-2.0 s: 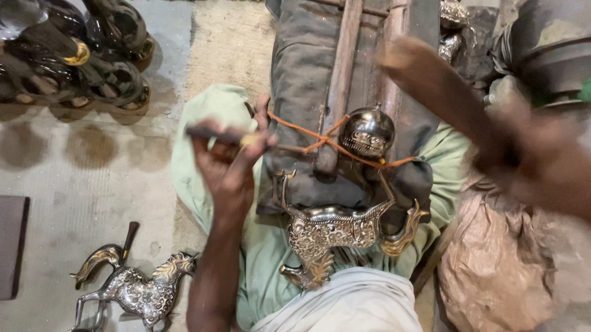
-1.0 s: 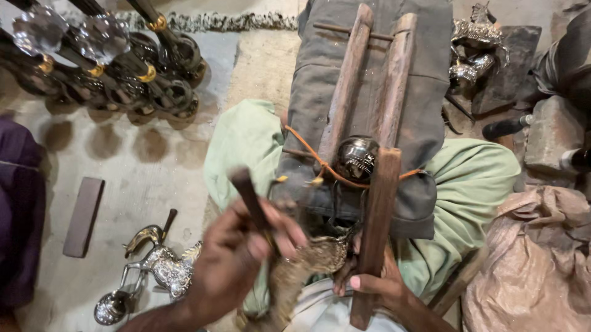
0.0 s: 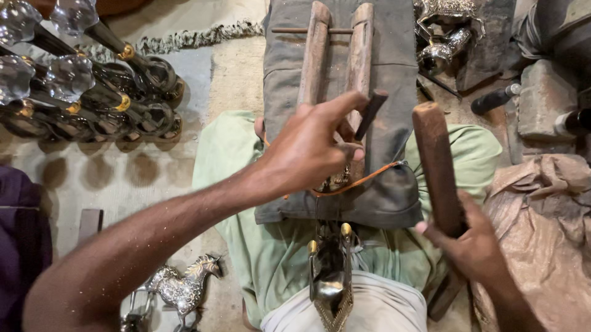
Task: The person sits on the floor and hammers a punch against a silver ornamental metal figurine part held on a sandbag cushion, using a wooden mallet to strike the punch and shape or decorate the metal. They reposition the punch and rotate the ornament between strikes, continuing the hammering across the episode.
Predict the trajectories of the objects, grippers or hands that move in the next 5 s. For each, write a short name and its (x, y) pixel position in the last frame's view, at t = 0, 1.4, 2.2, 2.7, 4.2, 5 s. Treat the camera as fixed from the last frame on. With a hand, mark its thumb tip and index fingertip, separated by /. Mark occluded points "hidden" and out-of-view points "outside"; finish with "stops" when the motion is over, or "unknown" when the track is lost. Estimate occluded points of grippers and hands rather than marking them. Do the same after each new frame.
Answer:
wooden stick mallet: (440, 180) (471, 137) (472, 152) (469, 163) (428, 84) (470, 154)
dark metal punch: (368, 118) (391, 127) (385, 141) (388, 140) (348, 126) (383, 143)
left hand: (360, 153)/(367, 112) (366, 152)/(395, 111) (356, 161)/(388, 129) (364, 163)/(399, 130) (347, 150)/(343, 111) (354, 161)/(386, 135)
right hand: (420, 229)/(437, 198) (457, 196)/(466, 163) (447, 207)/(460, 180) (436, 202)/(451, 175) (484, 120)/(471, 68) (442, 197)/(464, 177)

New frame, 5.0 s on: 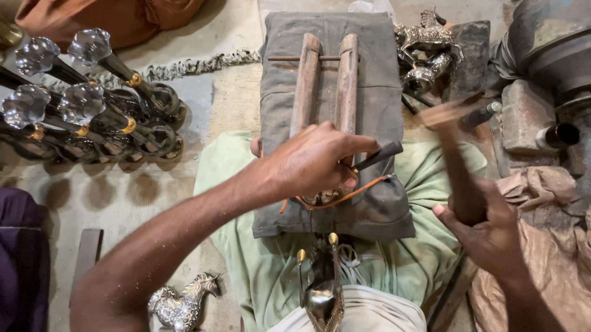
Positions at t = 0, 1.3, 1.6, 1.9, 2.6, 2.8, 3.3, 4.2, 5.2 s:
wooden stick mallet: (459, 168) (446, 163) (478, 95) (418, 95) (373, 105) (402, 93) (456, 110) (454, 169) (449, 146)
dark metal punch: (374, 159) (376, 155) (358, 141) (329, 139) (313, 150) (338, 139) (351, 142) (376, 167) (366, 154)
left hand: (348, 176)/(376, 151) (351, 172)/(384, 145) (347, 164)/(361, 127) (332, 158)/(324, 132) (330, 161)/(313, 133) (339, 167)/(337, 119) (326, 162)/(354, 124) (345, 172)/(387, 152) (347, 182)/(377, 141)
right hand: (436, 210)/(455, 190) (439, 201)/(459, 177) (455, 173)/(467, 130) (470, 119)/(444, 77) (440, 118)/(414, 70) (438, 129)/(441, 76) (478, 142)/(494, 111) (452, 183)/(481, 169) (451, 163)/(477, 142)

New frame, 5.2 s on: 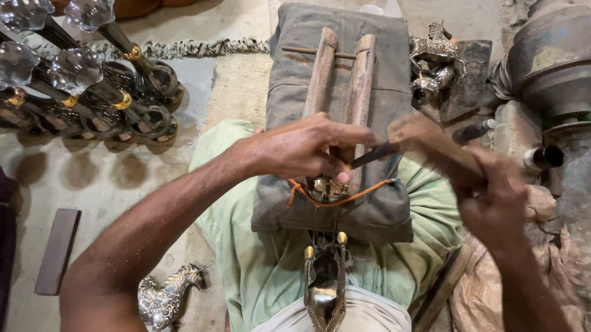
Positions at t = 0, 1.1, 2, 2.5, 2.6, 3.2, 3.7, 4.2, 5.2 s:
wooden stick mallet: (445, 157) (384, 76) (422, 81) (444, 92) (447, 104) (465, 173) (484, 125) (431, 103) (343, 68)
dark metal punch: (369, 157) (309, 141) (313, 140) (333, 145) (334, 141) (359, 176) (353, 148) (344, 144) (290, 148)
left hand: (347, 182)/(381, 145) (327, 165)/(314, 132) (325, 169)/(321, 126) (312, 168)/(329, 125) (314, 168)/(329, 126) (330, 184)/(370, 170) (336, 170)/(362, 134) (320, 160)/(346, 127) (315, 171)/(290, 139)
right hand: (446, 173)/(472, 156) (446, 95)/(426, 50) (478, 119)/(467, 65) (480, 126)/(488, 85) (481, 128)/(495, 88) (487, 165)/(506, 146) (504, 153)/(513, 131) (493, 115)/(491, 70) (428, 72)/(386, 37)

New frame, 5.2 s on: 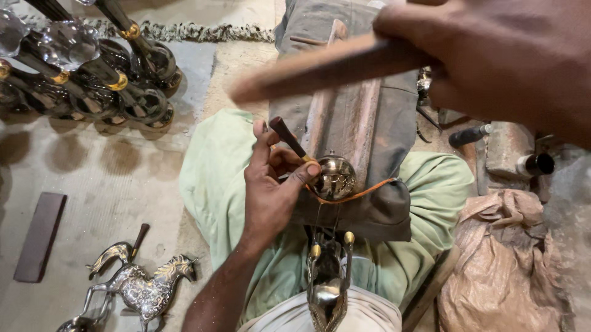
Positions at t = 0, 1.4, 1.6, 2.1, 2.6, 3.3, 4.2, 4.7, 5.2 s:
wooden stick mallet: (351, 63) (460, 145) (464, 155) (442, 82) (321, 31) (440, 167) (403, 244) (419, 182) (462, 142)
dark metal punch: (291, 142) (341, 167) (323, 149) (326, 140) (288, 144) hidden (277, 182) (346, 173) (346, 177)
silver horse figurine on a ball base: (328, 264) (328, 264) (328, 264) (328, 264) (328, 264) (334, 212) (331, 267) (321, 267) (321, 267)
left hand: (315, 167)/(291, 133) (318, 179)/(349, 148) (322, 161)/(335, 137) (309, 159)/(330, 122) (309, 165)/(287, 132) (392, 296)/(429, 264) (299, 212)/(285, 168) (313, 191)/(353, 153) (314, 197)/(347, 159)
right hand: (436, 73)/(397, 35) (509, 149)/(516, 110) (520, 152)/(514, 113) (510, 104)/(492, 67) (422, 56)/(379, 21) (403, 251)/(409, 218) (372, 325)/(363, 285) (411, 236)/(424, 200) (461, 191)/(475, 160)

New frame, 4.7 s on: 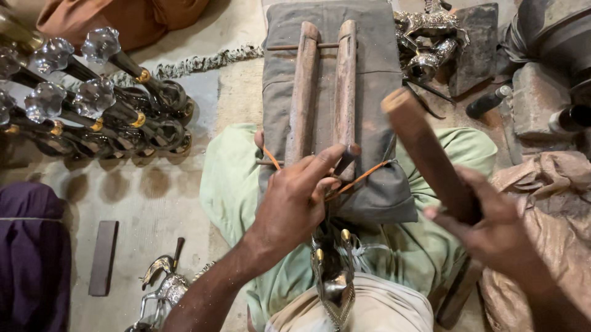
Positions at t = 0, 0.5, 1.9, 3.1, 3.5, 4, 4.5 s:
wooden stick mallet: (434, 161) (467, 110) (484, 89) (435, 135) (399, 144) (393, 139) (379, 143)
dark metal punch: (344, 163) (345, 167) (330, 172) (315, 178) hidden hidden hidden
left hand: (316, 186)/(344, 143) (319, 192)/(341, 149) (300, 200)/(327, 155) (297, 200)/(313, 166) (302, 195)/(309, 176) (305, 192)/(304, 167) (302, 194)/(300, 174)
right hand: (434, 218)/(444, 179) (478, 163)/(483, 126) (475, 142)/(457, 111) (470, 146)/(482, 102) (487, 138)/(472, 107) (478, 134)/(459, 96) (472, 120)/(454, 88)

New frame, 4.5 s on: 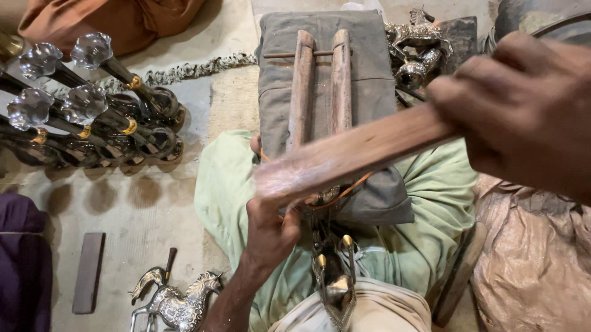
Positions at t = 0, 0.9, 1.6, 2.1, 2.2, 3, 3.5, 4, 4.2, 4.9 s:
wooden stick mallet: (374, 148) (361, 150) (294, 149) (266, 151) (323, 147) (290, 160) (288, 157) (283, 163) (285, 173) (412, 129)
dark metal punch: hidden (295, 189) (286, 191) (284, 194) (288, 194) (293, 195) (291, 193) (295, 194) (296, 195) (338, 162)
left hand: (298, 199)/(297, 179) (295, 196)/(296, 178) (299, 197)/(292, 186) (297, 197)/(286, 183) (296, 198)/(287, 182) (301, 198)/(284, 182) (301, 196)/(281, 179) (301, 199)/(279, 180) (299, 201)/(277, 181) (324, 180)/(335, 145)
right hand: (462, 125)/(445, 94) (443, 128)/(434, 96) (401, 129)/(394, 100) (394, 124)/(383, 93) (390, 123)/(373, 85) (367, 117)/(363, 93) (361, 104)/(365, 79) (356, 130)/(359, 89) (352, 124)/(338, 86) (431, 183)/(452, 143)

